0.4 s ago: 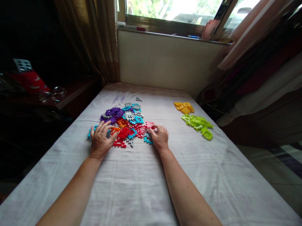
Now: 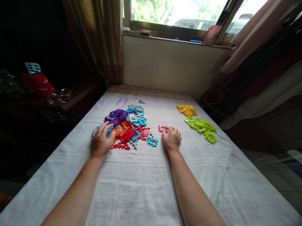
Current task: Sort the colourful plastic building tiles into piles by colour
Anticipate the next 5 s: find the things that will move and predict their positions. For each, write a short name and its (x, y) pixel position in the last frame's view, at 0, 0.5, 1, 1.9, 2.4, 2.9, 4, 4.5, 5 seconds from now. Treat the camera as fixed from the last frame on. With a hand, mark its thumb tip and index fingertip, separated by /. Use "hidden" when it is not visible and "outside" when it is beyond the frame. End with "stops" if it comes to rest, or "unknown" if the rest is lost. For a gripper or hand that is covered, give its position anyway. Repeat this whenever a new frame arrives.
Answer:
red triangle tile: hidden hidden hidden (142, 133) (169, 129) (178, 131) stops
red lattice tile: hidden hidden hidden (140, 130) (140, 130) (140, 130) (145, 129) (171, 127) (176, 126)
blue arch frame tile: hidden hidden hidden (135, 150) (141, 145) stops
left hand: (113, 131)/(113, 125) (101, 126)/(104, 123) (91, 124)/(96, 123) (95, 124)/(99, 123) (96, 123)/(99, 122) stops
right hand: (164, 131)/(164, 127) (126, 140)/(126, 131) (139, 136)/(137, 131) (143, 131)/(141, 131) (166, 130)/(168, 125) (146, 141)/(149, 130) (144, 133)/(147, 128) (171, 128)/(174, 124) (159, 127)/(159, 124)

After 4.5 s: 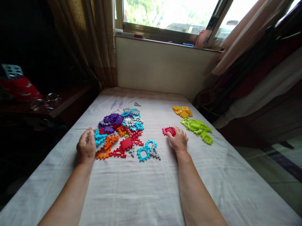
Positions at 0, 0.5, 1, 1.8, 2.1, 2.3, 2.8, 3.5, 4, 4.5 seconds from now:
red openwork tile: (138, 142) (138, 142) (138, 140) (175, 132) (174, 133) hidden hidden hidden hidden hidden
solid red square tile: (126, 144) (126, 144) (126, 144) (126, 144) (126, 144) (127, 145) (172, 130) stops
red triangle tile: (118, 153) (118, 153) (118, 153) (118, 153) (118, 153) (118, 153) (118, 153) (118, 153) (142, 140) (177, 141)
left hand: (91, 131)/(94, 130) (90, 131)/(94, 130) (91, 131)/(94, 130) (91, 131)/(93, 130) (91, 131)/(94, 130) (91, 131)/(95, 130) (91, 131)/(94, 130) (91, 131)/(94, 130) (93, 131)/(96, 130) (97, 132)/(100, 131)
right hand: (169, 132)/(171, 128) (156, 132)/(156, 128) (141, 143)/(142, 144) (172, 132)/(172, 132) (134, 146)/(134, 138) (129, 151)/(128, 141) (169, 133)/(174, 129) (128, 150)/(128, 145) (140, 142)/(140, 139) (154, 134)/(152, 131)

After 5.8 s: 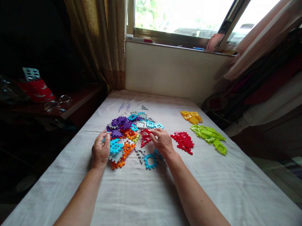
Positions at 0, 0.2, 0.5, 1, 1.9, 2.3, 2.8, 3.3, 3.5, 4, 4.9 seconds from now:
red window tile: (148, 133) (152, 135) (170, 133) hidden hidden hidden hidden hidden hidden hidden hidden
red square tile with opening: hidden hidden (150, 141) (150, 141) (178, 135) (182, 138) hidden hidden hidden hidden hidden
grey window tile: hidden hidden (146, 134) (146, 134) (146, 134) (147, 136) (144, 155) stops
red frame tile: hidden hidden hidden hidden hidden hidden hidden hidden hidden (111, 137) (166, 136)
left hand: (108, 136)/(110, 134) (108, 136)/(110, 135) (108, 135)/(110, 134) (108, 136)/(109, 134) (108, 136)/(110, 134) (109, 136)/(110, 134) (106, 136)/(107, 134) (101, 141)/(104, 137) (108, 141)/(110, 138) (112, 142)/(111, 141) (165, 140)/(165, 140)
right hand: (150, 134)/(148, 134) (155, 138)/(154, 139) (166, 136)/(166, 138) (169, 133)/(169, 132) (173, 134)/(174, 131) (147, 142)/(147, 140) (153, 144)/(150, 142) (165, 150)/(161, 149) (165, 150)/(161, 150) (165, 150)/(161, 150) (206, 136)/(201, 134)

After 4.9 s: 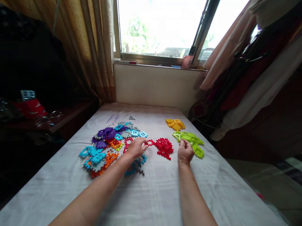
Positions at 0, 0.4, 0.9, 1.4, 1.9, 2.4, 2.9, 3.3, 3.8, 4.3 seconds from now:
red frame tile: (150, 143) (155, 147) (156, 146) hidden hidden hidden hidden hidden hidden hidden
red triangle tile: (126, 148) (126, 148) (130, 147) (153, 150) (160, 154) hidden hidden hidden hidden hidden
red square frame tile: (128, 141) (128, 141) (128, 141) (128, 141) (131, 141) (161, 142) (161, 144) hidden hidden hidden
left hand: (146, 146)/(147, 147) (156, 149)/(157, 147) (129, 150)/(126, 148) (156, 153)/(155, 147) (132, 145)/(131, 145) (163, 147)/(161, 146) (125, 141)/(119, 136) (144, 155)/(141, 148) (132, 150)/(130, 144) (129, 141)/(127, 143)
right hand: (183, 141)/(180, 140) (179, 141)/(178, 140) (178, 141)/(176, 140) (177, 140)/(176, 140) stops

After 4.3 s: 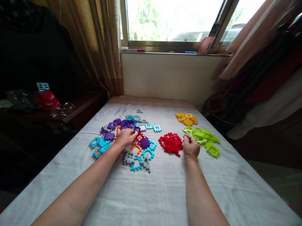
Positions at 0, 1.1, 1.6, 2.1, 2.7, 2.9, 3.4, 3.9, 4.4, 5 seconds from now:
red window tile: (139, 137) (133, 139) (156, 140) (170, 141) hidden hidden hidden hidden hidden hidden
pile of red tiles: (171, 143) (171, 143) (171, 143) (168, 143) (166, 129) (164, 121) (164, 115) (166, 118) stops
left hand: (135, 134)/(133, 136) (130, 139)/(129, 137) (154, 140)/(152, 140) (110, 140)/(111, 137) (99, 139)/(100, 136) (97, 138)/(98, 136) (98, 139)/(97, 138) (98, 139)/(98, 136) (100, 139)/(100, 136) (106, 139)/(106, 135)
right hand: (185, 136)/(183, 136) (186, 136)/(183, 136) (157, 141)/(155, 141) (171, 141)/(172, 136) (162, 131)/(167, 124) (161, 123)/(167, 117) (161, 114)/(167, 110) (141, 112)/(143, 108) (122, 124)/(125, 122) (149, 127)/(152, 123)

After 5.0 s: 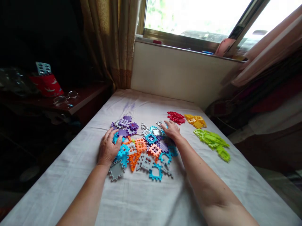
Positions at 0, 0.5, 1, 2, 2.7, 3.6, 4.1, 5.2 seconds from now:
grey window tile: (145, 162) (145, 162) (145, 162) (145, 162) (145, 162) (145, 159) (126, 142) hidden
orange window tile: (154, 150) (154, 150) (172, 143) (194, 154) stops
orange triangle tile: (134, 161) (134, 161) (134, 161) (141, 160) (192, 150) (196, 155) (196, 155) hidden
orange arch tile: (152, 150) (152, 150) (152, 150) (152, 150) (152, 150) (152, 150) (153, 158) (195, 153)
left hand: (120, 136)/(118, 130) (125, 136)/(126, 131) (120, 136)/(119, 132) (119, 136)/(119, 132) (119, 136)/(119, 132) (145, 162)/(146, 156) (124, 140)/(124, 138) (129, 159)/(130, 148)
right hand: (161, 125)/(163, 121) (162, 146)/(160, 144) (171, 148)/(172, 141) (139, 169)/(140, 159) (193, 152)/(192, 148) (160, 162)/(156, 156) (157, 165)/(156, 163) (195, 154)/(193, 150)

